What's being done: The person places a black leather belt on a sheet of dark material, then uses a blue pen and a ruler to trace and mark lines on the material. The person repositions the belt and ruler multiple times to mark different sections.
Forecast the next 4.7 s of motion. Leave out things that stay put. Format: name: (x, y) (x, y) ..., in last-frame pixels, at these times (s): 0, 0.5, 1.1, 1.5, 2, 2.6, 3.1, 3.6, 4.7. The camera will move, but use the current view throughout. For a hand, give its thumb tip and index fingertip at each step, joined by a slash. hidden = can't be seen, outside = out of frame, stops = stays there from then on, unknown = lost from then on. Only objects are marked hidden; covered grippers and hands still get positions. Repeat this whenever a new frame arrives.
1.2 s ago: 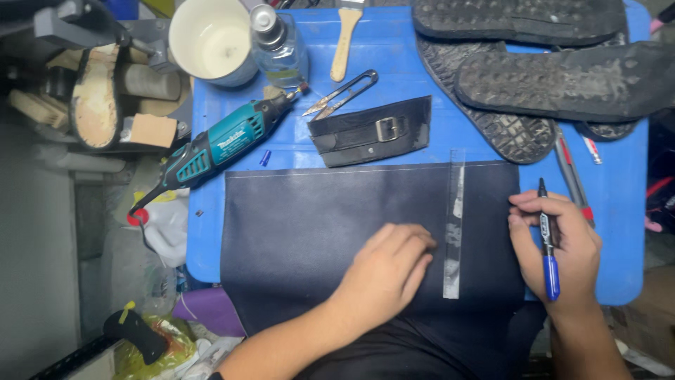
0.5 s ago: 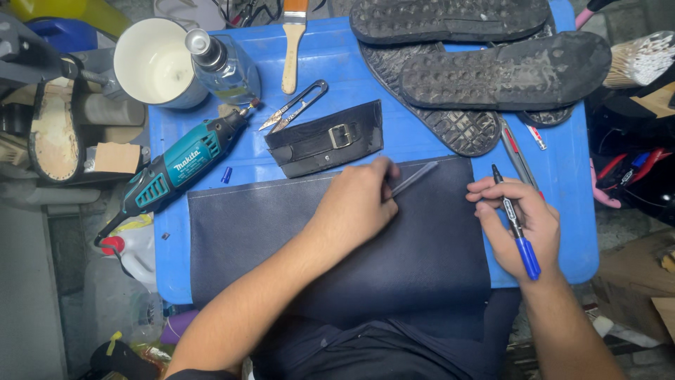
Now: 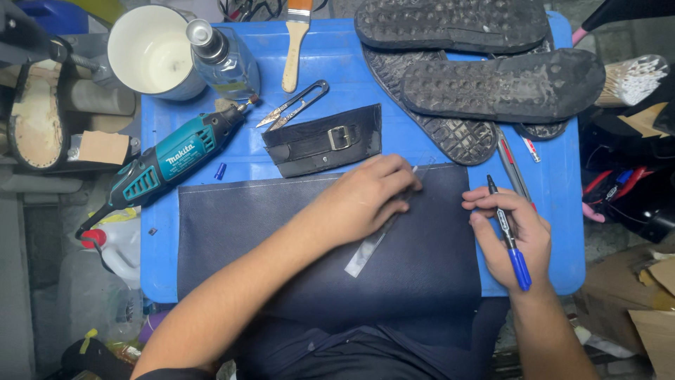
clear plastic ruler: (382, 224) (409, 219) (416, 224) (418, 225) (418, 225) (421, 223) stops
blue and black marker pen: (508, 233) (502, 230) (502, 234) (485, 233) (488, 233) (492, 233) (492, 232) (496, 232) (515, 223)
left hand: (406, 213)/(412, 185) (408, 239)/(422, 175) (414, 250)/(425, 171) (418, 249)/(430, 172) (418, 249)/(429, 172) (421, 247)/(430, 171) stops
right hand: (474, 213)/(480, 200) (472, 212)/(470, 200) (474, 213)/(469, 202) (459, 222)/(463, 203) (461, 220)/(462, 201) (475, 221)/(467, 200) (477, 220)/(466, 199) (488, 221)/(466, 198) (479, 208)/(469, 184)

